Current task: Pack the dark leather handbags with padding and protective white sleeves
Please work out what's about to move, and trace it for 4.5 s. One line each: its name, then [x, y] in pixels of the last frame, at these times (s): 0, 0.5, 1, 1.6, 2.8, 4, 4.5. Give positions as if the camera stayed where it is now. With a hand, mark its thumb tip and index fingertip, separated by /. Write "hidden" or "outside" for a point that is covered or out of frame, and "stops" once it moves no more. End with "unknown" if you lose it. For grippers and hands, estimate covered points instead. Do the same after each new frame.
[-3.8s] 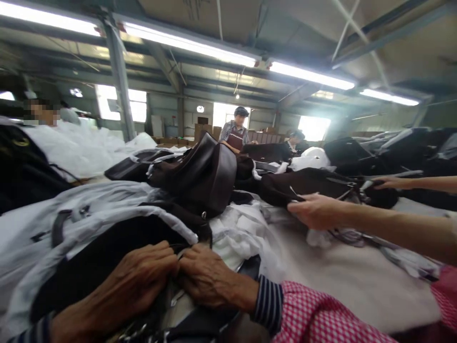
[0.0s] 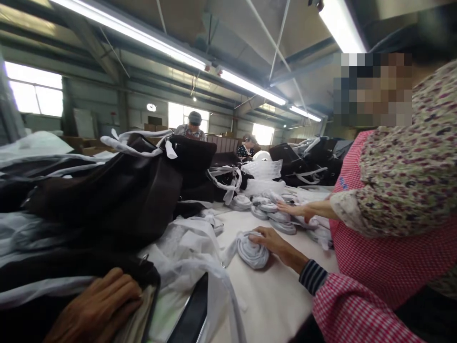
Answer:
black handbag with beige lining: hidden hidden hidden outside outside hidden [50, 340]
coiled white-wrapped strap with metal clasp: [252, 250] [243, 264] stops
right hand: [250, 236]/[251, 240] [246, 274]/[241, 254] [250, 275]/[245, 276] [180, 296]/[175, 305] [186, 231]/[187, 235] [197, 240]/[195, 237] [248, 243]/[245, 245]

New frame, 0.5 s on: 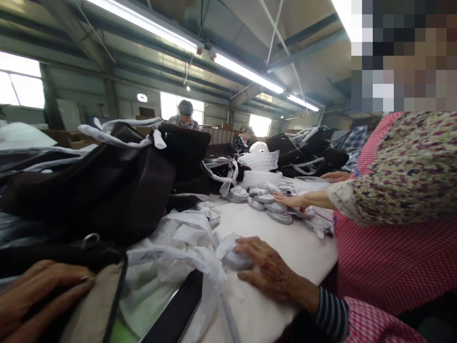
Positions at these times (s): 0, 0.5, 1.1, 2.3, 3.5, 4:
right hand: [242, 265]/[237, 246] [247, 266]/[241, 267] [173, 292]/[167, 301] [180, 225]/[181, 228] [191, 234]/[190, 230] [244, 235]/[241, 236]

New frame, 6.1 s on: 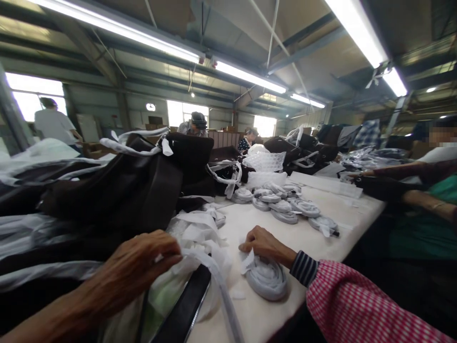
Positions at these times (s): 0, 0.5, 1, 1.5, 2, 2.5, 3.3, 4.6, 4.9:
coiled white-wrapped strap with metal clasp: [266, 276] [240, 249] [240, 252] [241, 254] [235, 256] stops
left hand: [181, 258]/[178, 265] [237, 237]/[236, 233] [235, 239]/[231, 224] [241, 246]/[243, 242] [234, 225]/[236, 229] [232, 228]/[233, 225] [232, 231]/[233, 217] [225, 231]/[233, 221] [231, 221]/[233, 215]
right hand: [242, 248]/[252, 253] [234, 219]/[242, 227] [235, 238]/[243, 243] [237, 231]/[247, 240] [233, 236]/[237, 245] [248, 239]/[245, 223] [242, 238]/[242, 227] [228, 230]/[225, 223] [227, 225]/[224, 221]

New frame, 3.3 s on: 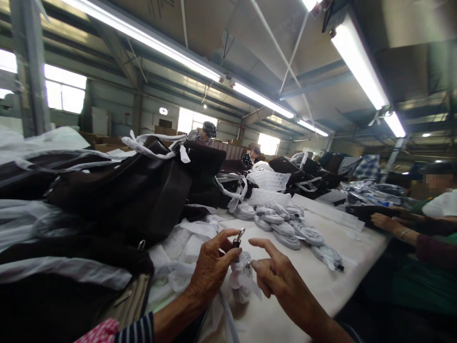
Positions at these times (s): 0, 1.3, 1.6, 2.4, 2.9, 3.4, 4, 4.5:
black handbag with beige lining: [89, 293] [89, 293] [89, 293] outside outside outside outside outside
coiled white-wrapped strap with metal clasp: [241, 274] [240, 274] [242, 276] [230, 305] [195, 341] outside outside outside
left hand: [240, 249]/[241, 234] [233, 248]/[240, 238] [242, 239]/[242, 232] [132, 295]/[150, 288] [98, 323]/[108, 316] [112, 312]/[112, 312] [133, 295]/[130, 299] [132, 295]/[132, 305]
right hand: [252, 259]/[249, 246] [236, 248]/[232, 240] [234, 242]/[231, 237] [206, 268]/[226, 276] [154, 298]/[175, 300] [159, 294]/[172, 302] [167, 297]/[179, 303] [168, 294]/[179, 304]

